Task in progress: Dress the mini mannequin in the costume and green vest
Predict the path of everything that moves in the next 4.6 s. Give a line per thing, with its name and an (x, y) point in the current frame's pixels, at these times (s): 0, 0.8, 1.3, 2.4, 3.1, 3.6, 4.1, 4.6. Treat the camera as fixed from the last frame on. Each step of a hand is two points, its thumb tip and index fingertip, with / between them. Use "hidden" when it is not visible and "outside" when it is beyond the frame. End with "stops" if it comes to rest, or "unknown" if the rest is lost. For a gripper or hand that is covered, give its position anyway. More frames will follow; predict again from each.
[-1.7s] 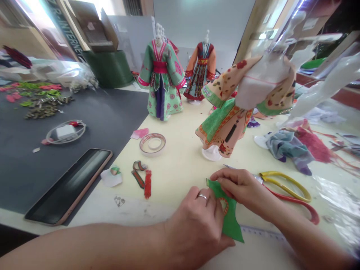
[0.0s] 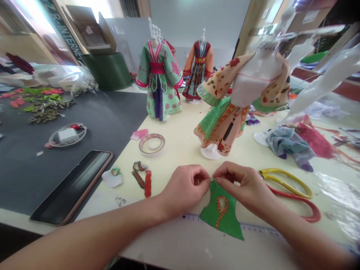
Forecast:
left hand: (208, 180)/(210, 185) (208, 183)/(211, 187) (216, 194)/(210, 197) (213, 206)/(209, 201) (212, 205)/(210, 201) (212, 205)/(210, 198) (213, 204)/(210, 198) (211, 202)/(209, 198)
right hand: (217, 179)/(215, 182) (220, 183)/(219, 188) (219, 179)/(217, 184) (214, 176)/(212, 183) (212, 175)/(210, 183) (212, 175)/(210, 182) (211, 173)/(210, 181) (211, 172)/(210, 183)

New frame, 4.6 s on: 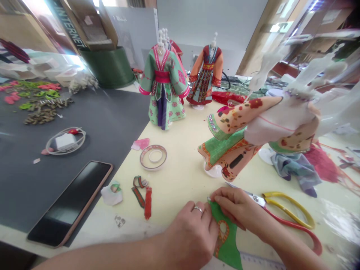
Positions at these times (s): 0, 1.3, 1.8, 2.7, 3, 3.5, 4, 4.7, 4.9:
left hand: (212, 229)/(210, 223) (214, 229)/(208, 220) (215, 227)/(210, 220) (220, 231)/(212, 218) (224, 239)/(212, 219) (222, 235)/(215, 212) (227, 240)/(215, 210) (221, 227)/(213, 214) (215, 213)/(210, 212)
right hand: (214, 195)/(212, 206) (211, 195)/(221, 206) (215, 196)/(218, 207) (216, 196)/(216, 207) (217, 196)/(215, 205) (223, 211)/(216, 213) (222, 213)/(216, 211) (227, 213)/(219, 209) (226, 208)/(223, 213)

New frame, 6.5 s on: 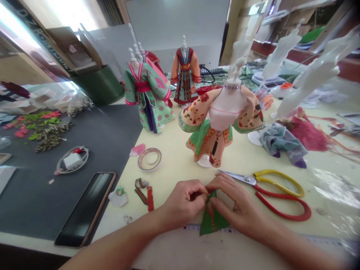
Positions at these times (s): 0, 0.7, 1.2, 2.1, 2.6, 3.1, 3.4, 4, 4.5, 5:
left hand: (205, 196)/(205, 204) (208, 194)/(209, 199) (208, 195)/(208, 202) (208, 198)/(206, 205) (208, 195)/(207, 203) (212, 194)/(212, 195) (213, 193)/(211, 196) (214, 189)/(212, 193) (213, 190)/(214, 195) (213, 190)/(214, 195)
right hand: (214, 198)/(210, 197) (216, 194)/(216, 199) (220, 194)/(220, 200) (218, 195)/(218, 203) (218, 193)/(218, 200) (220, 190)/(219, 196) (219, 190)/(218, 196) (220, 190)/(215, 192) stops

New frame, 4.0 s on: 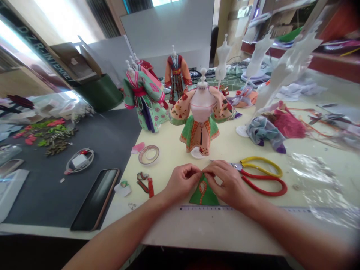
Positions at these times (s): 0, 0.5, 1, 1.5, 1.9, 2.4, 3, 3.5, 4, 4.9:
left hand: (203, 174)/(202, 177) (202, 175)/(203, 179) (202, 175)/(204, 179) (202, 175)/(204, 180) (202, 175)/(204, 179) (202, 175)/(203, 179) (203, 176)/(203, 179) (202, 174)/(203, 177) (199, 171)/(200, 174) (189, 170)/(191, 169)

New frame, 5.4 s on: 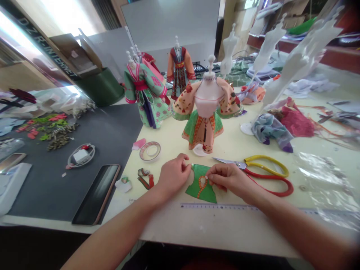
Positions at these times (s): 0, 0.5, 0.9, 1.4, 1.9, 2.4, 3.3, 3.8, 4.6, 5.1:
left hand: (189, 165)/(189, 160) (199, 172)/(201, 170) (201, 173)/(203, 174) (205, 179)/(205, 180) stops
right hand: (209, 177)/(207, 181) (209, 237)/(208, 242) (224, 157)/(221, 160) (222, 157)/(217, 158) (220, 157)/(219, 160) stops

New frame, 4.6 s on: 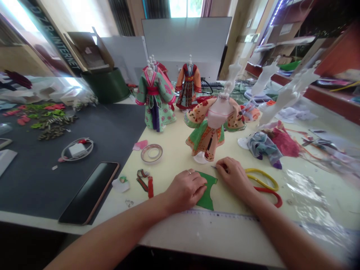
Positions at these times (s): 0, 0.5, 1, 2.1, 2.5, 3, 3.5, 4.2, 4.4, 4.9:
left hand: (205, 186)/(205, 186) (205, 186)/(206, 186) (204, 182)/(206, 181) (211, 176)/(212, 177) (218, 180)/(218, 177) (216, 173)/(212, 175) (214, 173)/(213, 173) (212, 174)/(212, 175) stops
right hand: (218, 165)/(218, 169) (218, 164)/(219, 170) (223, 158)/(224, 162) (220, 176)/(219, 164) (221, 173)/(222, 163) (224, 173)/(220, 171) (221, 175)/(215, 176) stops

